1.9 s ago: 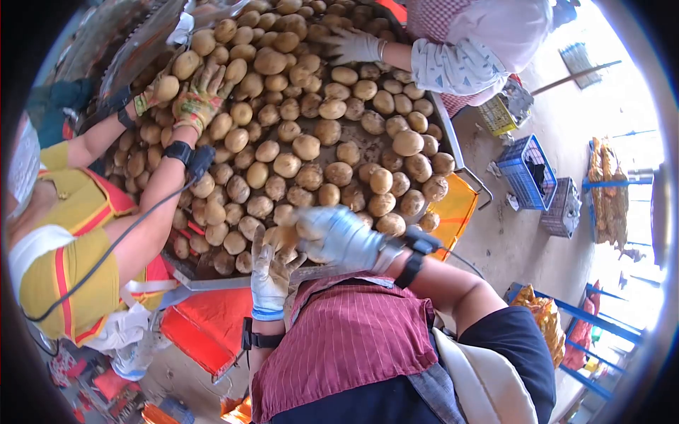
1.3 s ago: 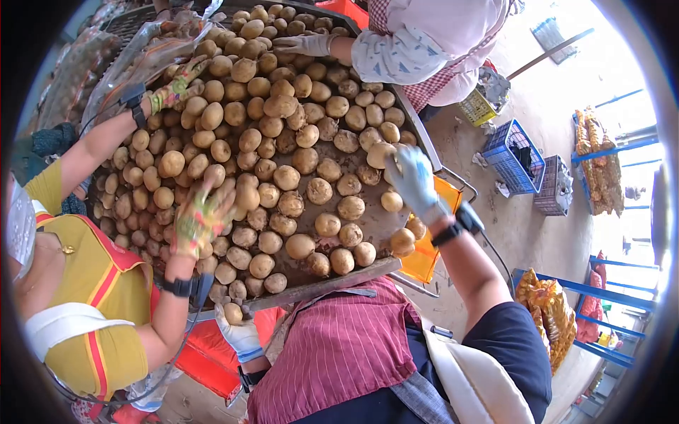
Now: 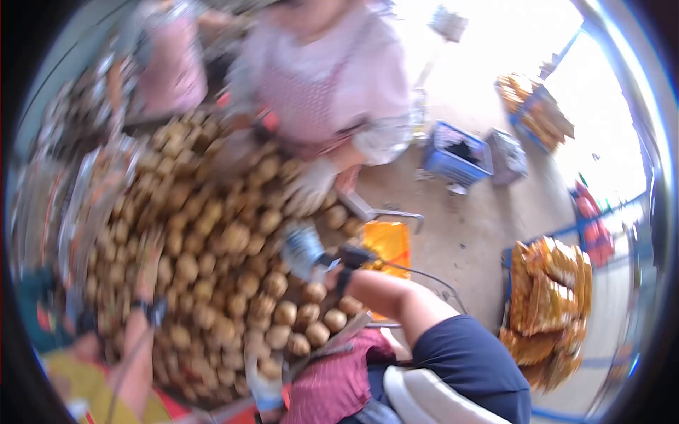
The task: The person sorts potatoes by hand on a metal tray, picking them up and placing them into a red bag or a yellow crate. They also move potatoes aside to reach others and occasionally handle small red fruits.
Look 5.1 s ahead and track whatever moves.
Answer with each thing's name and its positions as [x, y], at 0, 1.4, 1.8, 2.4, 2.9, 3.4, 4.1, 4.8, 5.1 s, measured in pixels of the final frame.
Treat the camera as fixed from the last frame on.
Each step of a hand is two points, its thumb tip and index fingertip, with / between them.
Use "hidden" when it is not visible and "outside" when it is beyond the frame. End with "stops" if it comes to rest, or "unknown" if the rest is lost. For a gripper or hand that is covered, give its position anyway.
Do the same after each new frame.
blemished brown potato: hidden hidden hidden hidden hidden hidden hidden [403, 260] [373, 292]
left hand: [264, 350]/[263, 337] [228, 369]/[234, 356] [230, 403]/[236, 400] [270, 351]/[259, 343] [311, 332]/[298, 317] [310, 332]/[296, 322] [308, 335]/[293, 325] [310, 335]/[299, 327] [306, 333]/[308, 322]
right hand: [284, 249]/[287, 235] [428, 249]/[445, 238] [263, 323]/[249, 292] [258, 323]/[255, 296] [373, 291]/[372, 291] [361, 282]/[367, 284] [358, 295]/[367, 294] [396, 263]/[403, 257] [374, 312]/[374, 293]

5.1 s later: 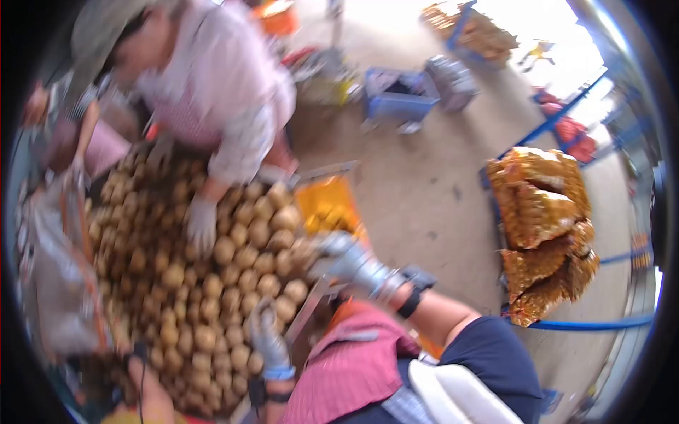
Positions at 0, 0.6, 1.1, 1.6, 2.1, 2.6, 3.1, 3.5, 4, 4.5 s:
blemished brown potato: [304, 254] [280, 386] outside hidden hidden hidden hidden hidden hidden hidden
round pale potato: hidden hidden hidden hidden hidden hidden hidden hidden [245, 374] [256, 392]
left hand: [261, 314]/[263, 303] [249, 390]/[264, 390] outside outside outside/[257, 420] [249, 384]/[251, 377] [247, 377]/[245, 371] [247, 383]/[246, 376] [229, 375]/[231, 366] [243, 392]/[243, 386]
right hand: [313, 274]/[305, 255] [258, 373]/[253, 364] [254, 391]/[246, 388] [262, 371]/[238, 368] [232, 294]/[225, 281] [254, 337]/[231, 324] [185, 313]/[171, 309] [200, 304]/[191, 292] [192, 295]/[186, 289] [210, 309]/[191, 300]

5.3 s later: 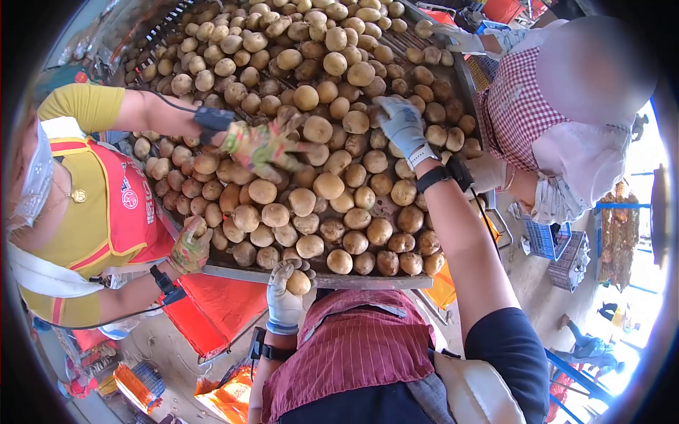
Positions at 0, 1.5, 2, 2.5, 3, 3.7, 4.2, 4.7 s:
round pale potato: [299, 283] [297, 294] [212, 342] [226, 322] [296, 298] [288, 299] [289, 297] [284, 305]
small tan potato: hidden [284, 271] [196, 340] [227, 323] [274, 294] [266, 294] [267, 291] [263, 301]
left hand: [287, 266]/[295, 264] [260, 274]/[291, 253] [186, 344]/[191, 326] [210, 321]/[223, 313] [258, 284]/[282, 285] [256, 284]/[276, 285] [248, 281]/[274, 284] [243, 293]/[270, 294]
right hand: [381, 112]/[374, 99] [329, 221]/[329, 208] [291, 230]/[278, 215] [408, 191]/[419, 169] [407, 249]/[414, 246] [365, 224]/[371, 206] [379, 143]/[379, 139] [394, 140]/[388, 141]

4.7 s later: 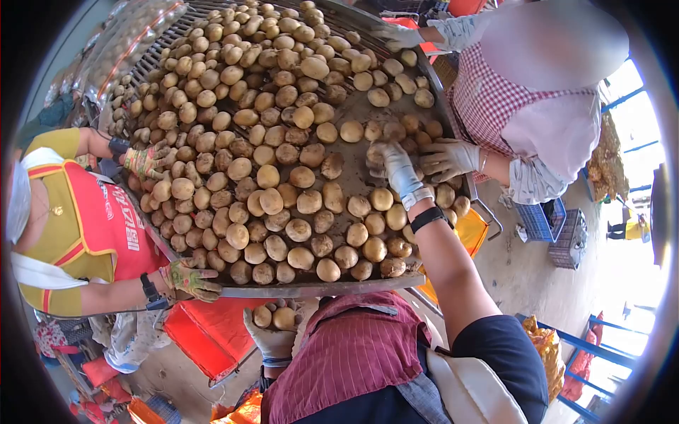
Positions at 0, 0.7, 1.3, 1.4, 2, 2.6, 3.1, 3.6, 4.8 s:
round pale potato: [283, 318] [275, 326] [280, 325] [284, 320] [269, 339] [265, 382] hidden hidden hidden
small tan potato: [262, 316] [255, 327] [258, 322] [262, 316] [249, 339] [255, 386] hidden hidden hidden
small brown potato: hidden hidden hidden hidden [253, 319] [251, 373] hidden hidden hidden
pale yellow potato: hidden hidden hidden hidden [250, 299] [177, 366] hidden hidden hidden
left hand: [241, 310]/[268, 308] [239, 323]/[261, 317] [239, 316]/[266, 313] [241, 309]/[269, 306] [229, 338]/[242, 311] [238, 387]/[244, 373] [162, 350]/[167, 344] [228, 318]/[241, 326] [258, 257]/[256, 250]
right hand: [371, 147]/[366, 149] [351, 187]/[359, 167] [350, 168]/[340, 154] [342, 171]/[335, 160] [250, 315]/[238, 292] [208, 353]/[211, 349] [261, 284]/[256, 268] [419, 223]/[422, 207] [402, 155]/[405, 146]

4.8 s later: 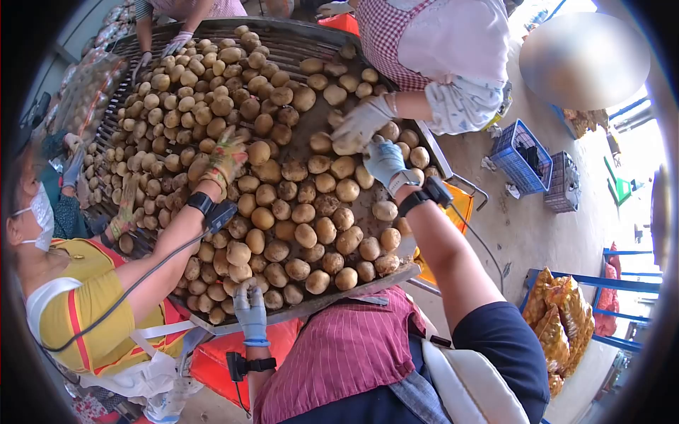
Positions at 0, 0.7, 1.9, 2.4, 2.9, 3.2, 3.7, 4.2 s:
dark brown potato: hidden hidden [327, 198] [266, 280] [251, 301] [243, 310] [236, 287] [226, 311]
left hand: [256, 288]/[252, 282] [240, 287]/[252, 282] [216, 389]/[220, 384] [245, 278]/[264, 264] [235, 294]/[243, 287] [226, 301]/[234, 294] [245, 280]/[239, 274] [235, 307]/[231, 300]
right hand: [366, 154]/[366, 144] [312, 176]/[308, 153] [333, 203]/[330, 182] [267, 253]/[262, 239] [290, 169]/[283, 145] [341, 193]/[339, 166] [253, 262]/[229, 243] [289, 201]/[284, 173]

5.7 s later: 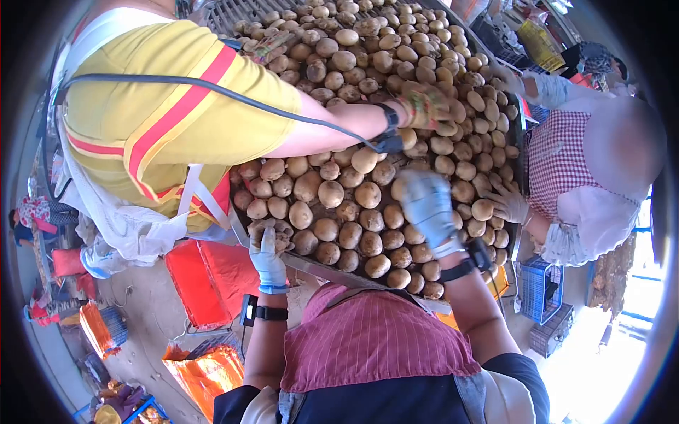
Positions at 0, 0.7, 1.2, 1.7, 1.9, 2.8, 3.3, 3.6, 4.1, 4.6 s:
dark brown potato: [271, 233] [299, 270] [235, 319] hidden hidden hidden hidden hidden hidden hidden
left hand: [268, 227]/[271, 222] [279, 259]/[288, 231] [212, 312]/[216, 310] [214, 290]/[223, 290] [248, 270]/[258, 271] [284, 234]/[293, 236] [282, 229]/[288, 224] [282, 228]/[289, 226] [283, 230]/[291, 229] [287, 232]/[295, 230]
right hand: [407, 190]/[407, 177] [324, 226]/[318, 206] [329, 240]/[329, 221] [387, 246]/[391, 223] [437, 256]/[447, 236] [411, 247]/[433, 219] [496, 216]/[502, 217] [464, 234]/[481, 222] [424, 176]/[440, 157] [453, 200]/[467, 190]

